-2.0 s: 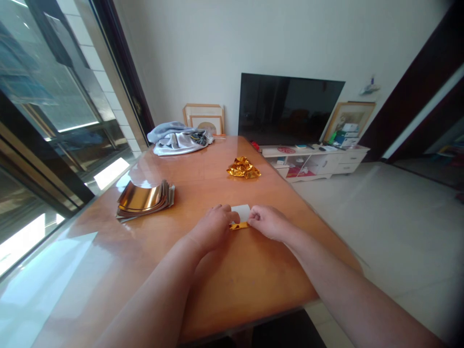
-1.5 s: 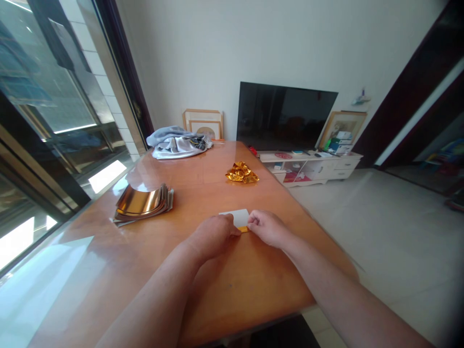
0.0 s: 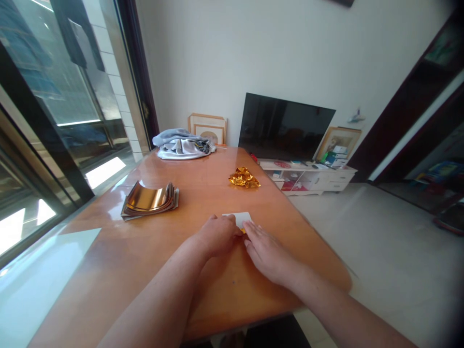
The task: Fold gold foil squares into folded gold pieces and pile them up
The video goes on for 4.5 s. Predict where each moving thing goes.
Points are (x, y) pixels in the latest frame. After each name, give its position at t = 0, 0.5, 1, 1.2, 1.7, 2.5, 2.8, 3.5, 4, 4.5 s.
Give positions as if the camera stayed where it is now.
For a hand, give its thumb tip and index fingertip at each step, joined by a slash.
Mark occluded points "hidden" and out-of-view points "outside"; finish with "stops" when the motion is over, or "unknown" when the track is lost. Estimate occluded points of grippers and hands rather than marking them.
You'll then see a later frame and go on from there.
gold foil square with white back: (240, 221) (237, 224) (237, 224) (237, 224) (236, 223) (240, 223) (235, 223) (242, 220) (246, 206) (250, 209)
left hand: (238, 237)/(241, 241) (224, 231)/(229, 236) (222, 232)/(225, 235) (224, 231)/(225, 234) (234, 230)/(225, 232) (234, 231)/(225, 232) (233, 232)/(225, 232) (234, 228)/(236, 225) (233, 209)/(236, 194) (237, 205)/(239, 206)
right hand: (249, 243)/(244, 225) (232, 257)/(236, 233) (226, 269)/(224, 239) (238, 247)/(232, 232) (246, 227)/(242, 230) (258, 223)/(256, 227) (246, 227)/(247, 228) (249, 227)/(252, 228) (255, 209)/(256, 210) (258, 201)/(253, 207)

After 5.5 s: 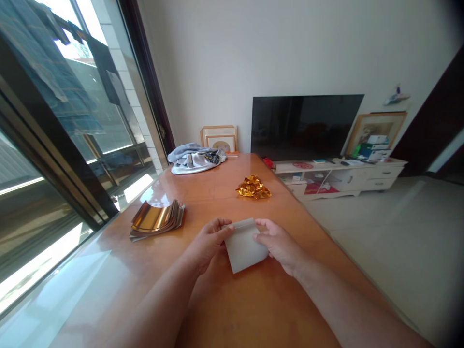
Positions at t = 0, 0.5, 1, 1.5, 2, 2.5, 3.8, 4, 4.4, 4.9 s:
gold foil square with white back: (245, 246) (246, 253) (250, 261) (251, 262) (246, 258) (244, 249) (244, 252) (244, 253) (243, 251) (245, 249)
left hand: (234, 227)/(233, 226) (232, 242)/(232, 231) (231, 248)/(239, 243) (234, 253)/(243, 254) (232, 257)/(242, 260) (234, 241)/(239, 249) (259, 301)/(250, 271) (262, 305)/(251, 270) (260, 292)/(248, 270) (258, 287)/(248, 269)
right hand: (254, 235)/(254, 223) (254, 242)/(252, 225) (260, 247)/(259, 240) (271, 254)/(259, 257) (263, 257)/(264, 262) (258, 244)/(263, 250) stops

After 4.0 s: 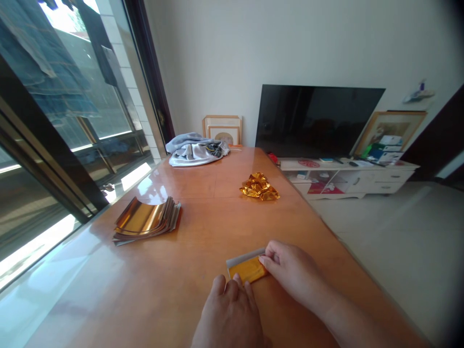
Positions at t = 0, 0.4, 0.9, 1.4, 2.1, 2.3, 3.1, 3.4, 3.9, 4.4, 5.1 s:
gold foil square with white back: (247, 267) (247, 265) (249, 264) (252, 261) (254, 262) (254, 260) (251, 263) (253, 265) (253, 265) (255, 267) (255, 269)
left hand: (268, 337)/(255, 287) (268, 326)/(252, 291) (265, 319)/(252, 289) (266, 304)/(264, 282) (273, 333)/(269, 280) (274, 337)/(267, 284) (274, 343)/(264, 284) (270, 339)/(258, 290) (254, 302)/(262, 288) (247, 286)/(253, 288) (234, 286)/(250, 289)
right hand: (266, 259)/(273, 265) (266, 257)/(272, 264) (267, 257)/(272, 263) (268, 255)/(272, 259) (269, 254)/(271, 258) (269, 251)/(271, 255) (281, 301)/(260, 269) (293, 302)/(268, 269) (278, 301)/(262, 274) (273, 304)/(256, 276) (267, 306)/(249, 278)

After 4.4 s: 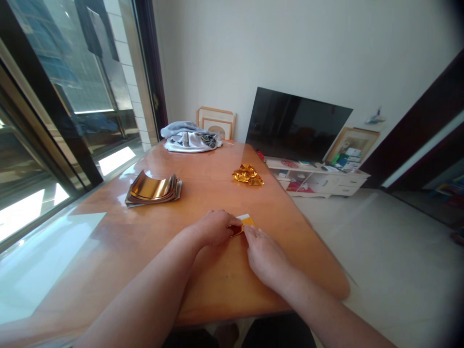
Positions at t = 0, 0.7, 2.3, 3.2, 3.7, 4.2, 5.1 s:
left hand: (238, 232)/(241, 236) (228, 234)/(239, 237) unknown
right hand: (254, 243)/(243, 230) (250, 245)/(238, 232) (252, 230)/(248, 232) (254, 233)/(257, 233) (263, 228)/(266, 228) (248, 224)/(250, 232) (247, 222)/(242, 210)

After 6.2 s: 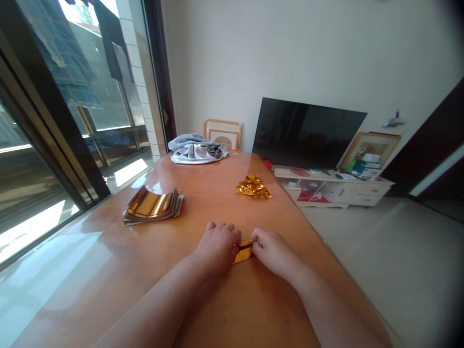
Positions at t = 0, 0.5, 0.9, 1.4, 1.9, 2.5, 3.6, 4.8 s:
gold foil square with white back: (243, 251) (241, 252) (236, 254) (231, 258) (232, 256) (233, 253) (233, 250) (234, 248)
left hand: (234, 246)/(237, 247) (231, 249)/(236, 254) (228, 249)/(236, 255) (222, 258)/(234, 256) (221, 257)/(231, 251) (225, 253)/(231, 249) (225, 251)/(231, 249) (230, 247)/(229, 247)
right hand: (258, 245)/(255, 246) (255, 244)/(256, 248) (251, 247)/(250, 251) (238, 267)/(240, 264) (238, 265)/(238, 264) (235, 261)/(238, 260) (243, 251)/(243, 257) (244, 248)/(243, 253)

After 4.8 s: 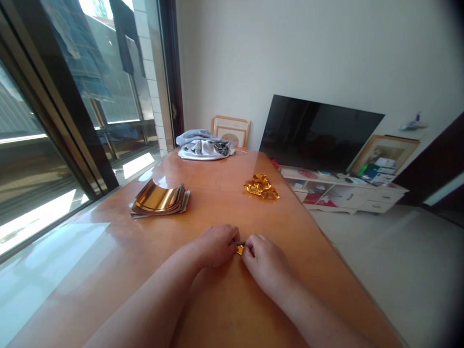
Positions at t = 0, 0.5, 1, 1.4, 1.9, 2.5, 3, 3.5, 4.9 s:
right hand: (251, 248)/(250, 254) (254, 247)/(254, 252) (250, 255)/(245, 260) (248, 255)/(245, 261) (250, 257)/(246, 260) (257, 268)/(256, 270) (250, 263)/(247, 268) (249, 261)/(239, 258) (256, 266)/(245, 263)

